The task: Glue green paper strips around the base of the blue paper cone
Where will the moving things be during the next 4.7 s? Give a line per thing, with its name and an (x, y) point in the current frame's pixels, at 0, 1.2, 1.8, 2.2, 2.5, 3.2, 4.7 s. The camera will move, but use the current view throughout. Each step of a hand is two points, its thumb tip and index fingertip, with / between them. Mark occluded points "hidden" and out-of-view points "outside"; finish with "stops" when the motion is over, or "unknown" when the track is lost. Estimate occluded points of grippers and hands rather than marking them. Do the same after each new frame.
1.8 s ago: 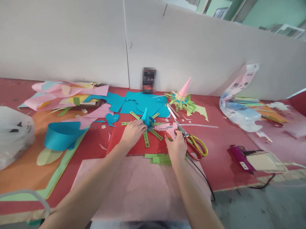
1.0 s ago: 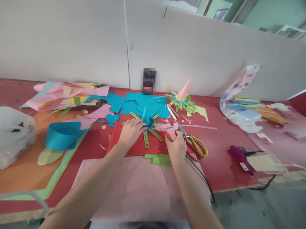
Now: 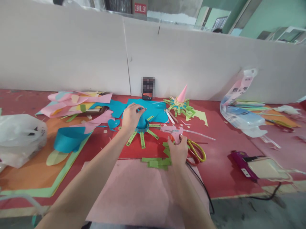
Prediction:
pink hot glue gun: (175, 132) (175, 132) (173, 132) (167, 132) (161, 132) stops
left hand: (145, 108)/(145, 110) (149, 114)/(152, 112) (136, 119)/(137, 117) (137, 128)/(137, 128) (139, 131)/(140, 131) stops
right hand: (170, 137)/(178, 136) (169, 138)/(177, 136) (168, 138)/(176, 135) (163, 138)/(172, 134) (158, 139)/(166, 134) (158, 139)/(163, 135) (160, 140)/(162, 135)

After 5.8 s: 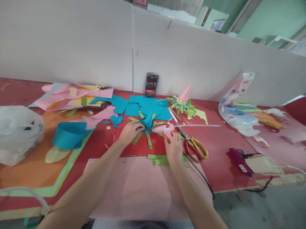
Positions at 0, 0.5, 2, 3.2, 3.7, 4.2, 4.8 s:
pink hot glue gun: (167, 130) (167, 130) (167, 130) (199, 127) stops
left hand: (144, 128)/(145, 129) (146, 129)/(146, 129) (148, 130)/(149, 130) (141, 122)/(142, 123) (142, 123)/(143, 124) (145, 128)/(146, 128) (146, 129)/(146, 129)
right hand: (167, 137)/(169, 134) (166, 138)/(170, 134) (165, 137)/(170, 134) (194, 129)/(202, 129) (166, 119)/(163, 123) (153, 128)/(149, 127) (152, 129)/(150, 128)

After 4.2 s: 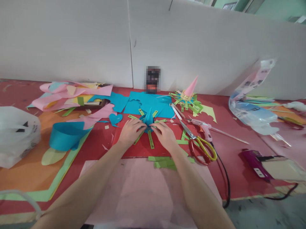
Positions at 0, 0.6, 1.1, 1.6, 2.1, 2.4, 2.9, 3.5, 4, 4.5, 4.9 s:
left hand: (145, 127)/(146, 127) (146, 128)/(147, 128) (147, 128)/(147, 128) (147, 129)/(147, 128) (147, 129)/(147, 128) (147, 128)/(147, 128) (146, 128)/(146, 129) (146, 128)/(147, 129) (140, 121)/(141, 120) (137, 119)/(139, 118) (133, 116)/(135, 112)
right hand: (153, 128)/(150, 126) (153, 128)/(150, 127) (153, 128)/(150, 127) (153, 128)/(150, 128) (153, 128)/(150, 129) (153, 128)/(150, 128) (152, 129)/(150, 128) (153, 129)/(150, 129) (156, 124)/(155, 122) (148, 107)/(150, 107) (155, 103)/(154, 104)

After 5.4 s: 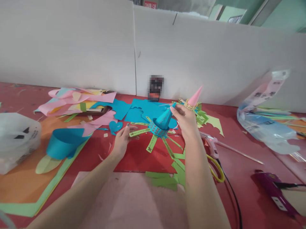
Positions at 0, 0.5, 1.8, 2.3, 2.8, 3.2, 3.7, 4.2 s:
blue paper cone with green strips: (162, 122) (160, 124) (145, 126) stops
left hand: (129, 126)/(135, 129) (146, 138)/(151, 141) (142, 137)/(144, 134) (141, 136)/(143, 136) (140, 136)/(142, 136) (140, 136)/(142, 136) stops
right hand: (171, 107)/(171, 105) (168, 108)/(168, 107) (150, 133)/(149, 132) (149, 137)/(148, 137) stops

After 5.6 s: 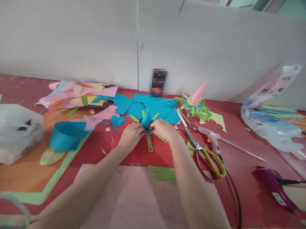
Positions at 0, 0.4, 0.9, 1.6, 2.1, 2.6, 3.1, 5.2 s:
left hand: (145, 133)/(145, 132) (145, 132)/(145, 133) (145, 133)/(144, 132) (146, 133)/(144, 132) (146, 133)/(146, 130) (140, 125)/(143, 123) (144, 129)/(146, 127) (142, 127)/(145, 126)
right hand: (151, 133)/(149, 132) (151, 133)/(149, 132) (151, 133)/(149, 132) (151, 133)/(150, 132) (148, 113)/(151, 110) (147, 113)/(150, 113) (148, 113)/(150, 113) (214, 144)/(218, 147)

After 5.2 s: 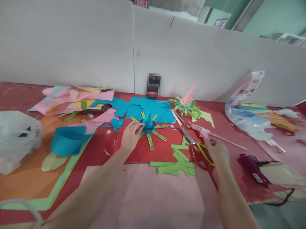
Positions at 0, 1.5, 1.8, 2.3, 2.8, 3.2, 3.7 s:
pink hot glue gun: (204, 134) (175, 131) (174, 131) (171, 132) stops
left hand: (143, 127)/(145, 126) (145, 130)/(146, 130) (146, 129)/(146, 130) (148, 130)/(149, 130) stops
right hand: (205, 138)/(208, 141) (171, 136)/(178, 133) (170, 137)/(176, 133) (170, 138)/(175, 134) stops

